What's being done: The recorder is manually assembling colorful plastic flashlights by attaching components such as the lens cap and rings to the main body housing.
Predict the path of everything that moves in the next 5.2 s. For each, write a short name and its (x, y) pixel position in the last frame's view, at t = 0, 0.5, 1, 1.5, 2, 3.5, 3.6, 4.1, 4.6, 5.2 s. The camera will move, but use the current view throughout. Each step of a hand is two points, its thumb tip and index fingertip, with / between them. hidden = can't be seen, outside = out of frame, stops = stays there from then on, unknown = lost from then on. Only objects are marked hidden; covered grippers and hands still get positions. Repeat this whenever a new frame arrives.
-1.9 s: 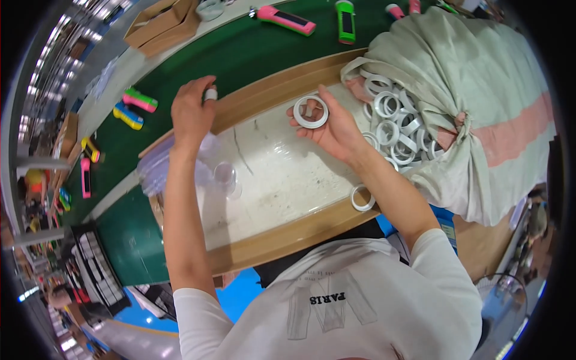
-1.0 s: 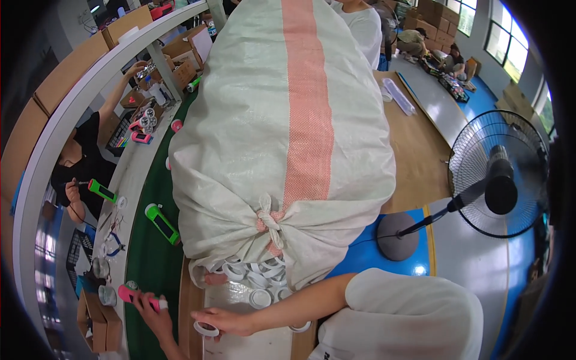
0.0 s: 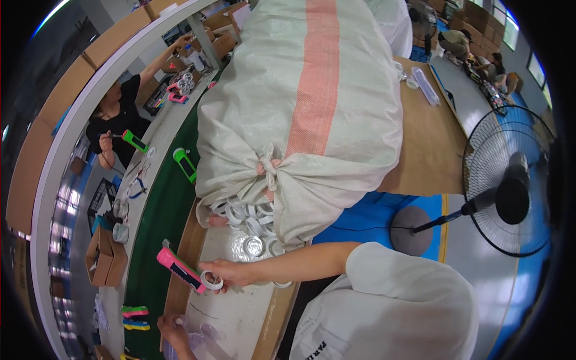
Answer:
pink and green flashlight: (181, 270) (181, 270) (180, 267) (199, 302) (198, 285) hidden (246, 320) (249, 262) (248, 285) (246, 284)
white plastic ring: (212, 280) (232, 256) (229, 247) (226, 242) (225, 241) hidden hidden hidden (260, 244) (255, 244)
left hand: (176, 324)/(177, 316) (186, 284)/(184, 281) (193, 279)/(171, 268) (204, 322)/(182, 298) (194, 298)/(188, 280) (255, 348)/(244, 322) (255, 337)/(239, 314) (248, 300)/(235, 279) (248, 314)/(228, 298) (245, 307)/(223, 290)
right hand: (200, 260)/(210, 280) (204, 246)/(209, 266) (207, 235)/(208, 258) (208, 232)/(202, 251) (204, 231)/(198, 246) (282, 349)/(265, 342) (252, 308)/(247, 307) (229, 235)/(231, 256) (223, 261)/(223, 272) (215, 258)/(224, 275)

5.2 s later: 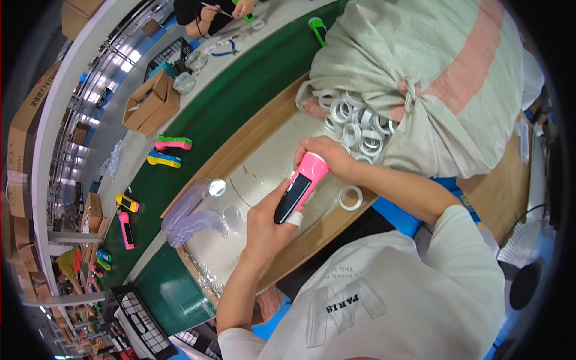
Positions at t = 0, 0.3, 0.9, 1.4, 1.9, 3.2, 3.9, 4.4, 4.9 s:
pink and green flashlight: (299, 189) (284, 196) (313, 216) (310, 205) (233, 115) (307, 39) stops
pink and green flashlight: (173, 143) (173, 143) (173, 143) (173, 143) (173, 143) (173, 143) (228, 143) (258, 173) (240, 200)
white plastic ring: (317, 158) (287, 152) (302, 170) (312, 171) (217, 91) (295, 33) stops
white plastic ring: (337, 151) (337, 151) (337, 151) (337, 151) (335, 154) (271, 152) (279, 132) (275, 142) (280, 174)
left hand: (300, 211)/(286, 181) (260, 202)/(290, 193) (319, 237)/(322, 216) (322, 227)/(307, 209) (239, 141)/(229, 129) (207, 126)/(195, 123) (218, 181)/(208, 155) (220, 213)/(235, 184) (232, 232)/(221, 203)
right hand: (303, 142)/(298, 166) (298, 133)/(279, 148) (292, 164)/(295, 166) (301, 176)/(302, 169) (331, 168)/(337, 153) (276, 170)/(261, 137) (278, 151)/(282, 107) (275, 164)/(269, 125) (281, 193)/(262, 148)

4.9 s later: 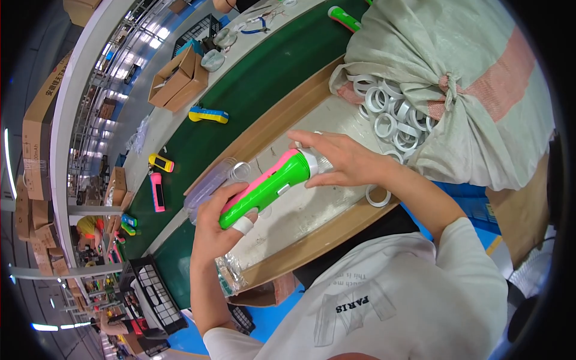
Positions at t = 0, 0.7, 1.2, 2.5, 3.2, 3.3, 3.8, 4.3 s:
pink and green flashlight: (265, 187) (308, 202) (325, 164) (340, 187) (336, 175) (333, 181) (351, 229) (343, 186)
white plastic ring: (310, 163) (335, 168) hidden hidden (345, 133) (337, 136) (353, 176) (348, 153)
left hand: (254, 217)/(245, 187) (293, 227)/(294, 194) (296, 197)/(311, 169) (315, 204)/(324, 184) (336, 200)/(325, 176) (336, 205)/(324, 180) (363, 265)/(375, 227) (350, 213)/(340, 187)
right hand: (310, 182)/(293, 133) (327, 152)/(310, 161) (331, 128)/(323, 146) (340, 144)/(334, 159) (361, 110)/(331, 111) (352, 122)/(326, 120) (360, 170)/(349, 166) (353, 141)/(343, 137)

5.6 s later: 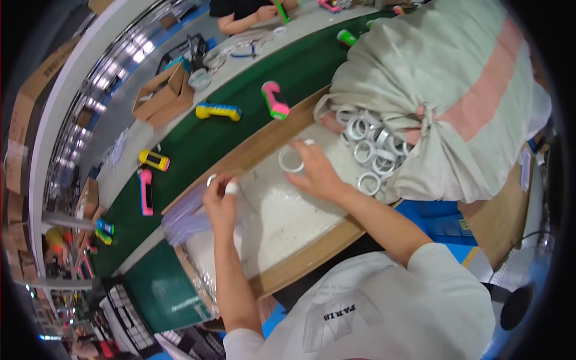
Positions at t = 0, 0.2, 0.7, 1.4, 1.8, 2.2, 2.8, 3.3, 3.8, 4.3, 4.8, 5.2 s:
pink and green flashlight: (275, 100) (275, 100) (242, 123) (216, 159) stops
blue and yellow flashlight: (219, 112) (219, 112) (207, 117) (242, 173) (238, 201) (279, 234) (313, 227) (321, 202) (322, 200) (328, 212) (330, 228) (322, 216)
white plastic ring: (269, 85) (269, 85) (238, 103) (202, 141) stops
white plastic ring: (291, 158) (279, 169) (284, 163) (291, 152) (283, 166) (314, 195) (322, 183) (328, 175) (324, 175) (319, 175) (330, 196) (316, 175)
clear plastic lens: (216, 183) (275, 169) (285, 164) (291, 153) (283, 166) hidden hidden hidden hidden (318, 172) (330, 193) hidden
left hand: (234, 182)/(232, 178) (265, 167)/(263, 163) (230, 110)/(223, 110) (217, 217)/(211, 188) (219, 237)/(212, 211) (244, 267)/(246, 223) (285, 249)/(280, 218) (299, 229)/(298, 201) (306, 225)/(294, 197) (337, 239)/(313, 217) (333, 246)/(311, 225) (317, 240)/(324, 220)
right hand: (290, 174)/(294, 145) (279, 185)/(280, 149) (286, 181)/(281, 145) (286, 169)/(295, 126) (279, 187)/(281, 148) (312, 219)/(294, 178) (325, 181)/(298, 174) (311, 154)/(303, 175) (313, 153)/(306, 169) (311, 180)/(305, 166) (321, 214)/(329, 195) (337, 160)/(312, 162)

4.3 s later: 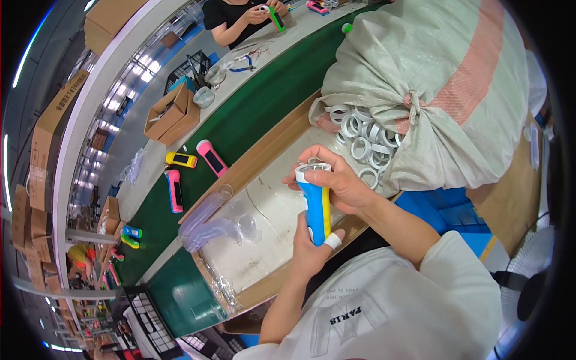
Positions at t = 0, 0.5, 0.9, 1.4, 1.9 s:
blue and yellow flashlight: (316, 203) (323, 218) (317, 211) (319, 210) (336, 227)
white plastic ring: (313, 170) (324, 189) (316, 171) (324, 173) (335, 184)
clear plastic lens: (313, 167) (324, 187) hidden hidden hidden
left hand: (341, 233)/(318, 211) (338, 240)/(316, 219) (319, 233)/(328, 214) (330, 229)/(325, 217) (344, 258)/(352, 235)
right hand: (306, 176)/(302, 163) (316, 207)/(324, 189) (333, 156)/(311, 159) (318, 173)/(310, 161) (351, 180)/(334, 180)

